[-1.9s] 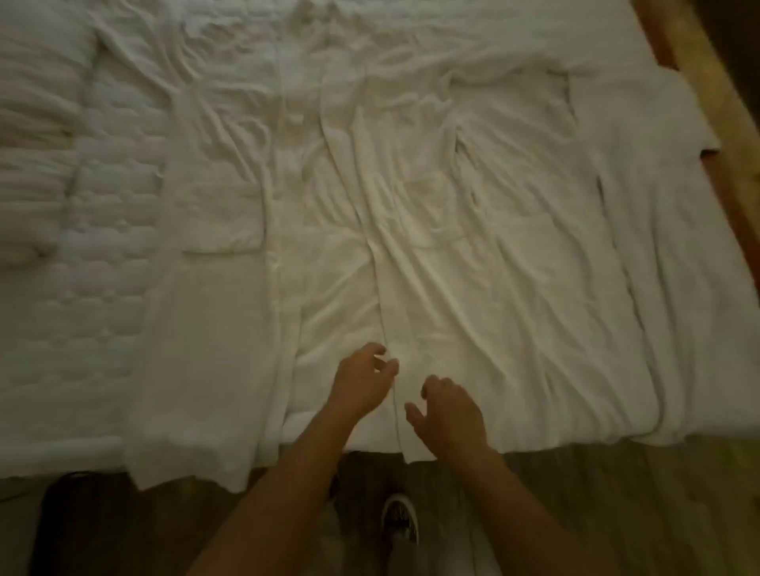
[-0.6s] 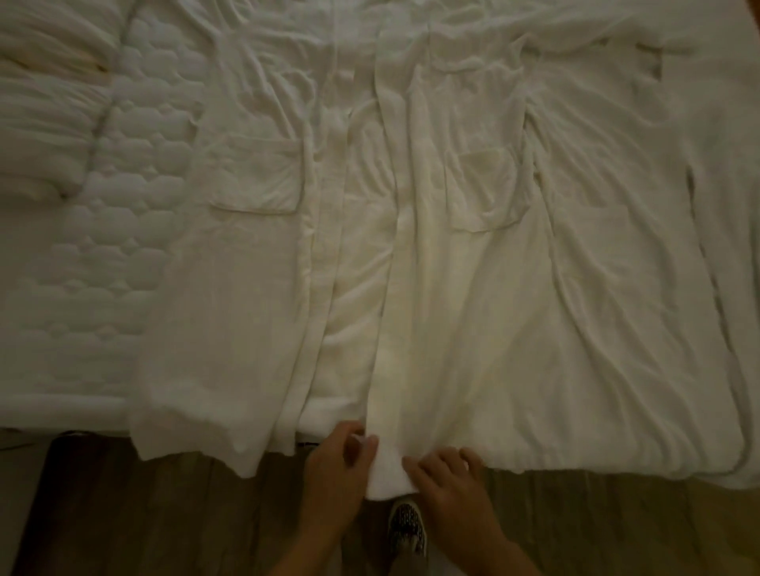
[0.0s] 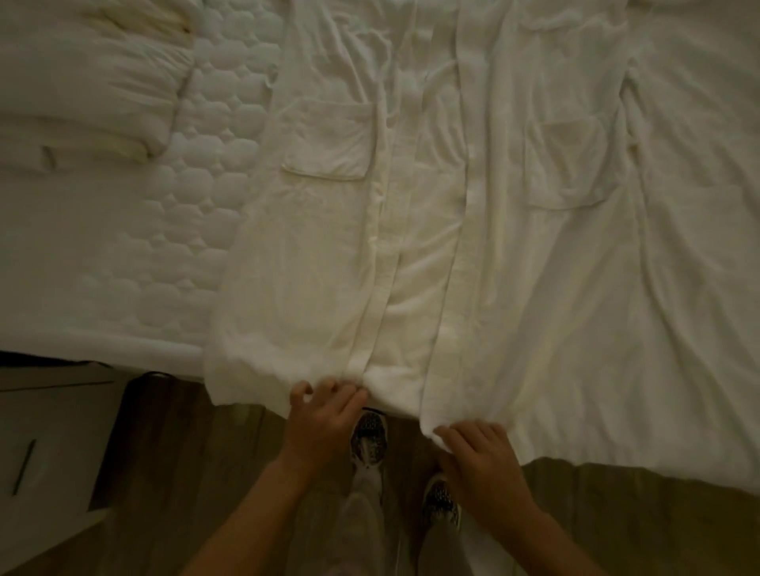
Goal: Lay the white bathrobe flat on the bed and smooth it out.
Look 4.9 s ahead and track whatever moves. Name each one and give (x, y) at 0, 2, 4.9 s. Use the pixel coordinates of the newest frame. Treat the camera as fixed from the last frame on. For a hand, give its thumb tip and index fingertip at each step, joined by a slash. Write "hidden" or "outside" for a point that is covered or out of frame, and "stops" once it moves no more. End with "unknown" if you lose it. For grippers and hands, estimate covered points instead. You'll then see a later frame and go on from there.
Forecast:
white bathrobe: (410, 178) (460, 75) hidden
left hand: (348, 402)/(356, 394) (561, 171)/(554, 148) unknown
right hand: (442, 449)/(437, 439) (565, 170)/(591, 148) unknown

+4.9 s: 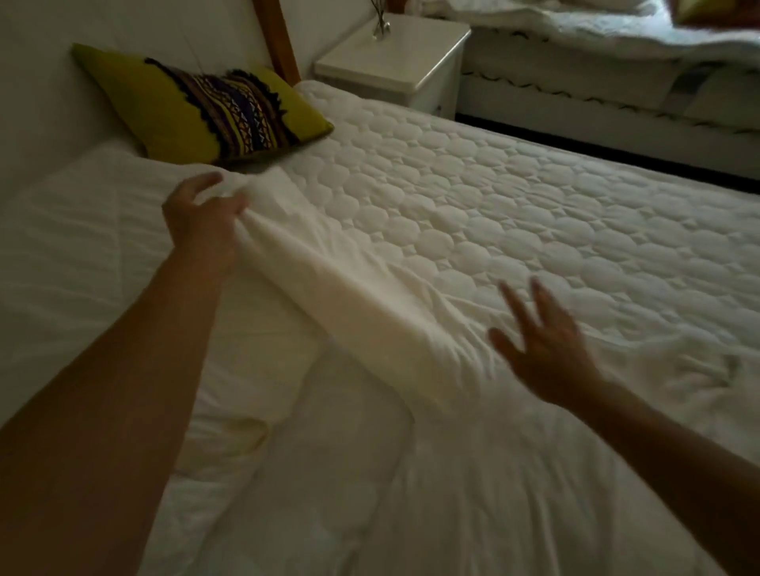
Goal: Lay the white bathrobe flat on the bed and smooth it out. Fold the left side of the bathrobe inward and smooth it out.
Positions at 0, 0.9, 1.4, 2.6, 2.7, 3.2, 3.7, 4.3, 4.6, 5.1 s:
white bathrobe: hidden (512, 400) (476, 366) (759, 551) outside outside outside outside outside outside

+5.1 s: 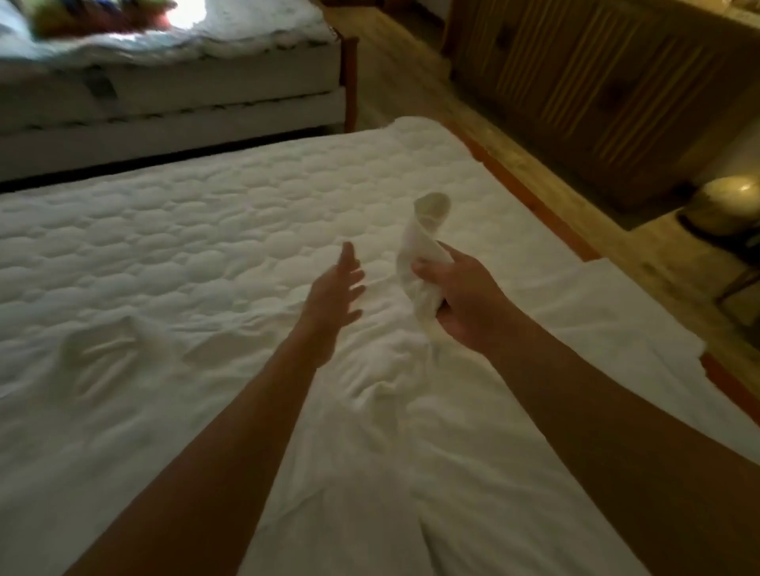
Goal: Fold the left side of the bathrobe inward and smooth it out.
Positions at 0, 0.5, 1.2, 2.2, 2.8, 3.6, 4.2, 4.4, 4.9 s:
white bathrobe: (309, 475) outside outside outside outside outside outside outside outside
left hand: (348, 240)/(359, 261) (32, 393)/(45, 393) outside outside outside outside outside outside outside
right hand: (410, 267)/(405, 243) outside outside unknown

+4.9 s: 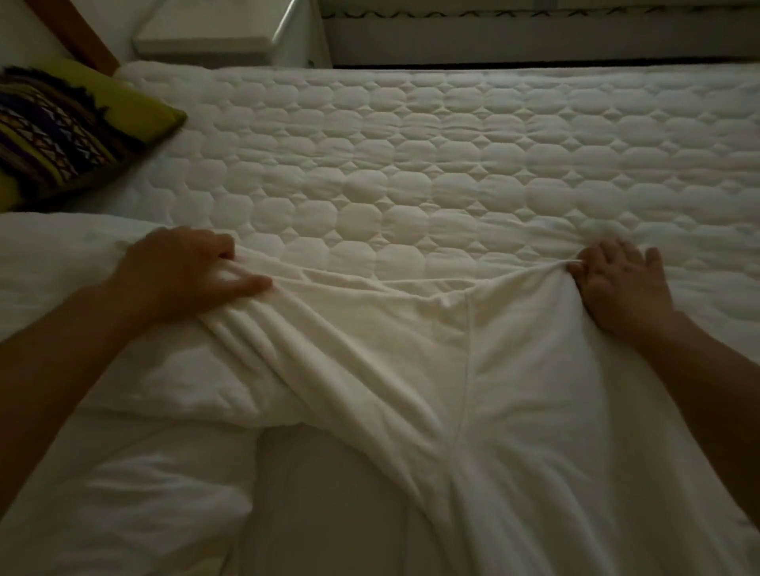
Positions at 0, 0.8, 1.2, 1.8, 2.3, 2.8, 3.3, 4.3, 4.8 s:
white bathrobe: (534, 463) (521, 459) (479, 469) (471, 401) (500, 367) (483, 458) (497, 425) outside outside
left hand: (271, 285)/(231, 267) (103, 288)/(68, 315) (42, 269)/(26, 286) (15, 301)/(13, 350) (21, 306)/outside (396, 307)/(378, 286) (397, 282)/(360, 286) (565, 556)/(554, 490) (581, 542)/(568, 470)
right hand: (576, 260)/(587, 265) (578, 262)/(594, 268) (381, 284)/(396, 260) (253, 281)/(263, 285) (248, 262)/(267, 269) (422, 287)/(453, 305) (454, 272)/(475, 261) outside outside

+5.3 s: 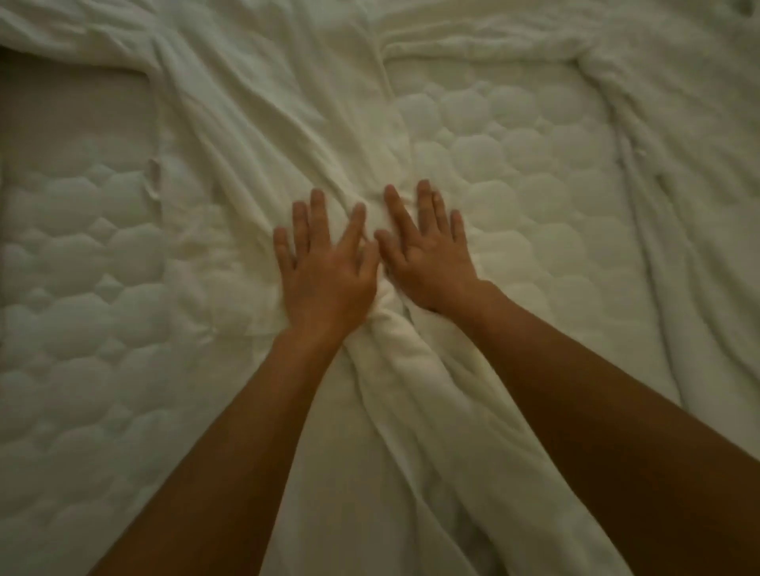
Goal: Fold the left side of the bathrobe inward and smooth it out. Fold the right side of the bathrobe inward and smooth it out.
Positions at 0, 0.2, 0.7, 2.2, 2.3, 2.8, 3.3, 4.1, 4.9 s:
white bathrobe: (321, 190) (332, 275) (355, 331) (372, 401) (356, 388) (320, 356) (323, 314) (294, 314) (297, 400)
left hand: (371, 243)/(355, 204) (400, 379)/(366, 346) (487, 573)/(468, 526) outside outside outside (270, 351)/(267, 358) (137, 398)/(147, 408) outside
right hand: (383, 234)/(396, 186) (447, 354)/(455, 298) outside/(561, 517) outside outside outside outside outside outside

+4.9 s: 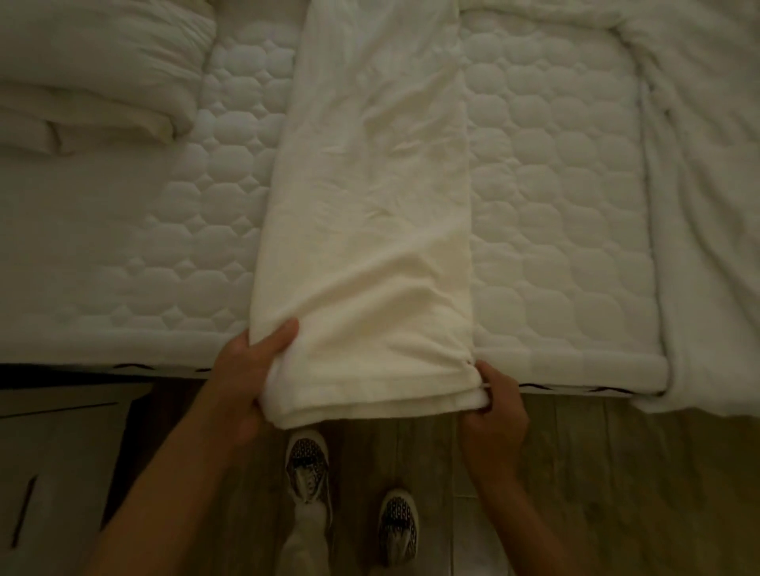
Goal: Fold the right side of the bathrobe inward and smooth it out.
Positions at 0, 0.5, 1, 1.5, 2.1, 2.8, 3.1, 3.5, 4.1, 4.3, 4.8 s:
white bathrobe: (374, 160) (376, 165) (371, 158) (369, 140) (367, 142) (364, 152) (370, 159) (372, 161) (375, 165) (377, 163) (379, 158)
left hand: (299, 326)/(295, 323) (267, 322)/(250, 317) (254, 348)/(226, 347) (296, 310)/(276, 266) (323, 189)/(314, 152) (303, 347)/(290, 348) (310, 359)/(294, 353) (289, 354)/(281, 348) (310, 359)/(300, 353) (313, 361)/(299, 357) (320, 371)/(301, 354)
right hand: (468, 386)/(475, 360) (486, 411)/(487, 393) (505, 407)/(508, 385) (417, 315)/(445, 274) (391, 244)/(414, 207) (440, 341)/(451, 343) (451, 353)/(462, 347) (459, 401)/(480, 378) (527, 412)/(531, 401) (519, 430)/(511, 416) (474, 350)/(479, 348)

